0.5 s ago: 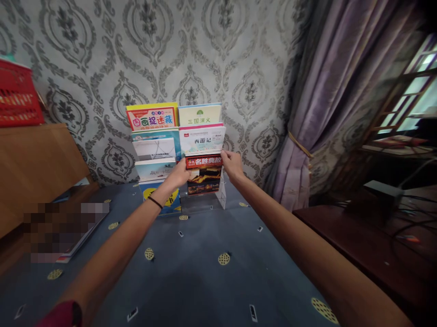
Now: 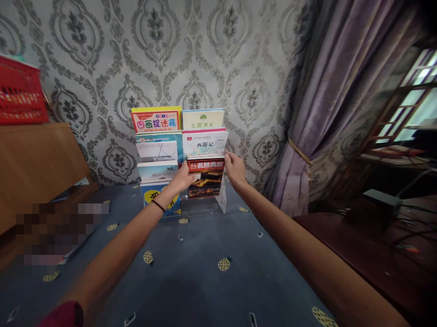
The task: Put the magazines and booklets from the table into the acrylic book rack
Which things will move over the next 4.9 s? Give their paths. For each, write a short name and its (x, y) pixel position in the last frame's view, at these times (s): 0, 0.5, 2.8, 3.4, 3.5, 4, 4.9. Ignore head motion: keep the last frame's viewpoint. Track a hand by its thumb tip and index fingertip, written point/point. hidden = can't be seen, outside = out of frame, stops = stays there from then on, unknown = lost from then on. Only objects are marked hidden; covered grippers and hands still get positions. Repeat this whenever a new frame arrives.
purple-blue novel with brown back cover: (67, 233) (67, 233) (67, 233) (64, 233) (65, 235) (67, 235) (87, 233)
right hand: (225, 154)/(219, 154) (217, 157)/(213, 153) (149, 268)/(139, 269) stops

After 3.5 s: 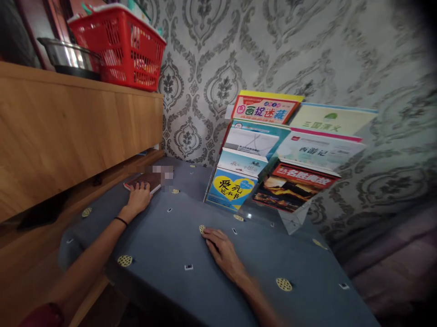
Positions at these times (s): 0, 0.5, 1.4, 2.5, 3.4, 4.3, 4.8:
purple-blue novel with brown back cover: (147, 182) (150, 183) (159, 187) (182, 216) (182, 218) (200, 206) (205, 225)
left hand: (151, 193)/(149, 185) (164, 197)/(157, 194) (158, 190)/(148, 182) (168, 217)/(170, 213) (161, 215)/(182, 210) (186, 193)/(180, 200) (195, 214)/(193, 221)
right hand: (207, 240)/(199, 236) (207, 242)/(198, 236) (207, 243)/(198, 235) (206, 243)/(197, 237) (202, 231)/(197, 224) (227, 223)/(217, 215) (223, 232)/(215, 231)

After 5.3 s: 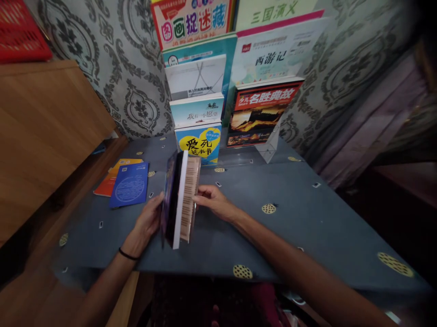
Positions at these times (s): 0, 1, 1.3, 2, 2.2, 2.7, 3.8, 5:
purple-blue novel with brown back cover: (180, 198) (199, 209) stops
thin blue booklet with circle design: (130, 184) (130, 184) (130, 184) (130, 184) (130, 184) (129, 186) (144, 185) (144, 185)
left hand: (168, 192)/(172, 196) (166, 205)/(169, 196) (168, 203)/(172, 194) (161, 200)/(162, 185) (161, 201)/(163, 185) (152, 196)/(152, 184) (176, 186)/(182, 181) (200, 196)/(205, 189)
right hand: (192, 198)/(188, 200) (200, 191)/(198, 182) (202, 191)/(200, 182) (169, 207)/(163, 197) (175, 202)/(171, 191) (190, 195)/(185, 184) (189, 195)/(185, 185) (216, 198)/(207, 196)

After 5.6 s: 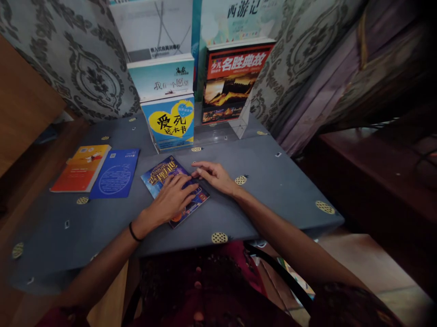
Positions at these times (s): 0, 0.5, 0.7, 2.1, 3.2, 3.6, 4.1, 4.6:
purple-blue novel with brown back cover: (175, 189) (174, 188) (176, 190) (184, 187) (177, 188) (177, 187) (180, 189) (186, 184)
left hand: (195, 195)/(199, 187) (201, 204)/(208, 195) (186, 187)/(191, 181) (164, 183)/(165, 173) (156, 183)/(157, 170) (154, 188)/(156, 178) (175, 209)/(176, 193) (161, 194)/(163, 196)
right hand: (196, 170)/(189, 165) (195, 171)/(189, 167) (195, 172)/(189, 168) (170, 193)/(172, 172) (193, 180)/(195, 167) (197, 190)/(197, 173) (195, 207)/(197, 180) (206, 184)/(205, 169)

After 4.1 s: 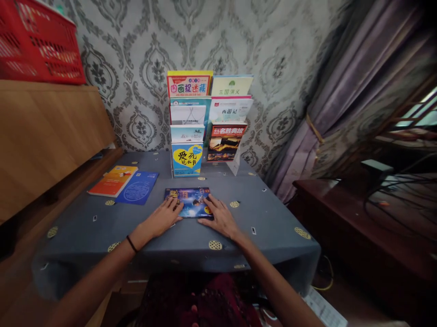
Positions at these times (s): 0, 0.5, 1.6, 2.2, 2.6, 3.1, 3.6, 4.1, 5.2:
purple-blue novel with brown back cover: (188, 203) (194, 196) (185, 204) (187, 203) (187, 206) (185, 206) (184, 205) (185, 205) (197, 203)
left hand: (182, 217)/(184, 205) (177, 198)/(176, 202) (185, 189)/(186, 178) (178, 176)/(178, 181) (176, 186)/(176, 178) (178, 190)/(181, 185) (177, 189)/(178, 181) (175, 186)/(173, 183) (174, 205)/(187, 207)
right hand: (198, 219)/(201, 199) (208, 197)/(208, 188) (198, 181)/(198, 187) (197, 176)/(194, 182) (195, 181)/(194, 175) (181, 205)/(186, 190) (186, 217)/(191, 204) (187, 216)/(191, 203) (202, 189)/(202, 188)

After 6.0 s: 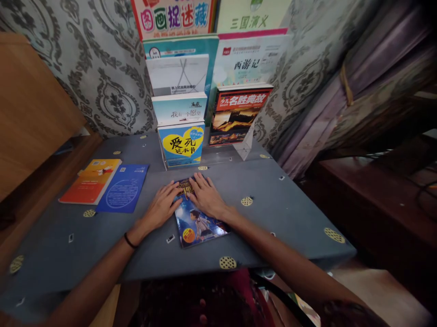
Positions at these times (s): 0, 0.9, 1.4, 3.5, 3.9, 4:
purple-blue novel with brown back cover: (198, 211) (195, 209) (201, 200) (238, 160) (236, 157) (234, 160)
left hand: (180, 199)/(184, 191) (174, 185)/(169, 179) (183, 170)/(182, 169) (207, 178)/(207, 175) stops
right hand: (186, 192)/(188, 179) (199, 202)/(199, 184) (210, 188)/(216, 166) unknown

